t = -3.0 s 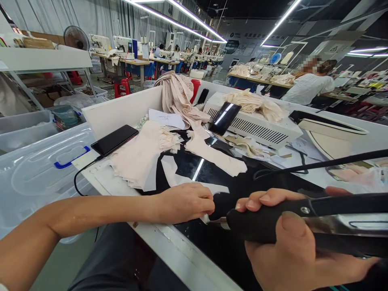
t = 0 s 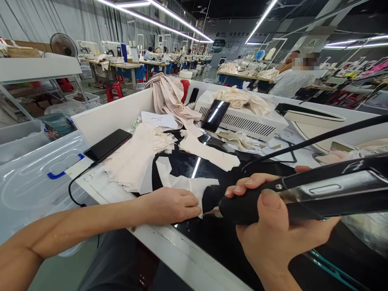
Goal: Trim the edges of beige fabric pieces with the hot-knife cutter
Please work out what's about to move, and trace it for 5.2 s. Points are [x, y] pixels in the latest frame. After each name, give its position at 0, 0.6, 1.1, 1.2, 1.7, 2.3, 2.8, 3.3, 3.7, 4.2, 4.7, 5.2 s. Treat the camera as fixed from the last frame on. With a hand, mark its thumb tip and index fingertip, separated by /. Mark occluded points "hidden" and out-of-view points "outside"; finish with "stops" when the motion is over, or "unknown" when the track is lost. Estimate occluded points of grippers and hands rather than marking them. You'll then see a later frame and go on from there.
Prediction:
black hot-knife cutter: [294, 196] [289, 194] [299, 213] [303, 221] [354, 206] [360, 214] [372, 214] [378, 214] [365, 213] [374, 223] [381, 243] [385, 244]
beige fabric piece: [184, 185] [184, 185] [186, 190] [186, 194] [180, 208] [174, 207] [174, 207] [174, 208] [174, 208] [176, 207] [182, 212] [184, 210]
left hand: [190, 210]/[194, 216] [192, 211]/[195, 214] [190, 214]/[195, 217] [189, 221]/[192, 224] [205, 225]/[204, 228] [210, 231]/[214, 224] [209, 231]/[213, 222] [210, 232]/[213, 221] [209, 231]/[214, 222] [210, 231]/[212, 224] [208, 225]/[203, 226] [206, 222]/[207, 230]
right hand: [246, 176]/[294, 173] [242, 177]/[291, 171] [248, 191]/[297, 182] [253, 198]/[299, 184] [298, 179]/[353, 192] [296, 191]/[333, 187] [305, 188]/[336, 186] [321, 193]/[344, 188] [309, 192]/[336, 189] [311, 198]/[339, 196] [311, 205]/[355, 203] [304, 206]/[369, 206]

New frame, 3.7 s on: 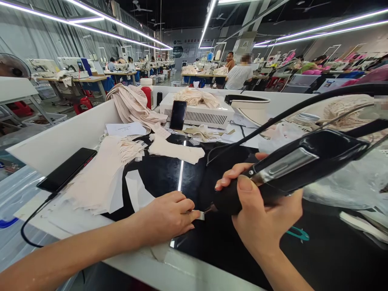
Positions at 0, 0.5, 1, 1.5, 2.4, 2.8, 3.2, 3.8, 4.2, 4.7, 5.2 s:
black hot-knife cutter: [271, 174] [276, 181] [285, 194] [286, 194] [266, 181] [280, 188] [283, 187] [275, 195] [279, 196] [275, 196] [288, 201]
beige fabric piece: [158, 213] [158, 212] [164, 215] [166, 213] [162, 215] stops
left hand: [192, 225]/[195, 215] [192, 225]/[194, 217] [188, 220]/[185, 223] [187, 218]/[189, 225] [184, 222]/[192, 224] [181, 220]/[191, 225] [180, 220]/[190, 225] [181, 221]/[190, 225] [181, 221]/[191, 224] [182, 222]/[193, 223] [179, 219]/[188, 222]
right hand: [236, 169]/[257, 160] [237, 173]/[259, 164] [241, 179]/[270, 167] [239, 181]/[275, 168] [223, 172]/[253, 163] [233, 175]/[260, 164] [238, 175]/[266, 165] [232, 181]/[259, 170] [234, 183]/[261, 169] [231, 183]/[258, 170] [238, 183]/[269, 171]

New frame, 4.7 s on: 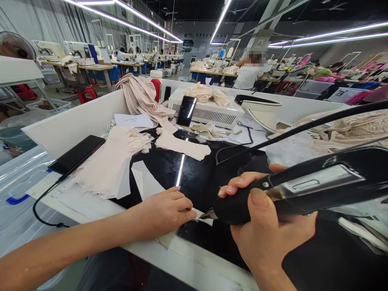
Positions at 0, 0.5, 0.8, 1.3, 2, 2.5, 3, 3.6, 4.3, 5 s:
black hot-knife cutter: [284, 192] [296, 198] [290, 197] [292, 208] [291, 211] [264, 184] [251, 176] [257, 188] [243, 176] [258, 184]
left hand: [183, 213]/[193, 215] [180, 210]/[188, 214] [181, 209]/[192, 212] [170, 212]/[181, 219] [191, 245]/[189, 221] [192, 244]/[191, 220] [191, 245]/[191, 223] [191, 246]/[185, 220] [190, 247]/[186, 221] [165, 203]/[171, 205]
right hand: [242, 178]/[267, 168] [248, 178]/[278, 170] [244, 178]/[277, 172] [245, 181]/[282, 179] [241, 190]/[273, 178] [225, 169]/[253, 161] [216, 164]/[242, 156] [220, 175]/[248, 164] [209, 162]/[237, 155] unknown

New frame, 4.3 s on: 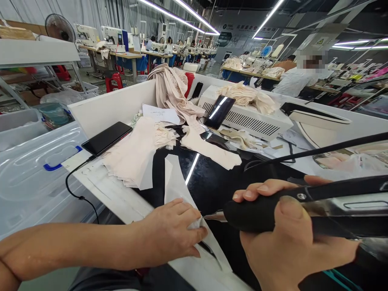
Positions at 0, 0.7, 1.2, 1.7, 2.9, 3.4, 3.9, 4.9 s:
black hot-knife cutter: [315, 209] [337, 226] [355, 240] [355, 238] [347, 241] [346, 241] [343, 225] [334, 211]
beige fabric piece: [185, 209] [186, 204] [187, 193] [185, 197] [187, 195] [187, 194] [186, 195] [186, 198]
left hand: [201, 256]/[201, 229] [180, 204]/[186, 208] [190, 203]/[187, 203] [194, 208]/[186, 210] [205, 223]/[203, 224] [203, 227]/[204, 222] [202, 231]/[204, 227] [197, 232]/[206, 229]

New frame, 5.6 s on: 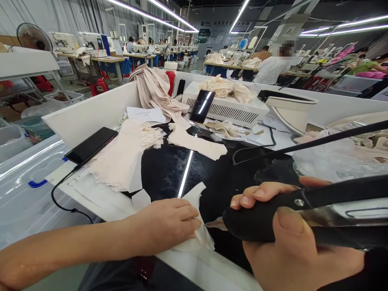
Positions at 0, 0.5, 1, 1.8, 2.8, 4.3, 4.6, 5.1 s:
black hot-knife cutter: [315, 217] [314, 217] [313, 212] [309, 199] [321, 220] [318, 219] [317, 217] [306, 204]
beige fabric piece: [182, 216] [183, 215] [183, 216] [184, 221] [182, 245] stops
left hand: [197, 234]/[195, 228] [195, 230]/[197, 225] [196, 228]/[198, 225] [196, 234]/[200, 231] [184, 206]/[202, 215] [179, 209]/[195, 219] [182, 210]/[195, 219] [183, 213]/[197, 221]
right hand: [260, 188]/[295, 181] [258, 191]/[293, 180] [259, 190]/[296, 177] [260, 177]/[297, 171] [269, 191]/[305, 184] [260, 195]/[301, 183] [261, 195]/[302, 182] [251, 181]/[295, 173]

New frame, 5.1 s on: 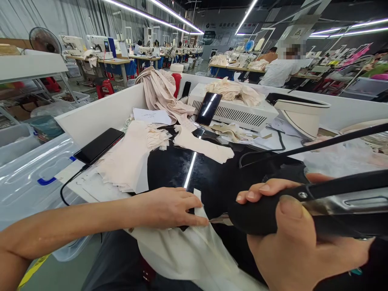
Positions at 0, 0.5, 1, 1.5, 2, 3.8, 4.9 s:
black hot-knife cutter: [316, 208] [310, 197] [310, 178] outside outside hidden hidden
beige fabric piece: [189, 247] [190, 249] [185, 245] [173, 232] [181, 228] [178, 210] [176, 218]
left hand: [188, 213]/[202, 222] [189, 214]/[203, 224] [179, 207]/[204, 217] [192, 201]/[186, 205] [202, 194]/[195, 195] [203, 186]/[174, 188] [188, 183]/[175, 192]
right hand: [261, 183]/[305, 176] [258, 174]/[297, 169] [269, 166]/[290, 165] [315, 200]/outside [216, 202]/[196, 208] [167, 210]/[168, 206] [166, 215]/[167, 215]

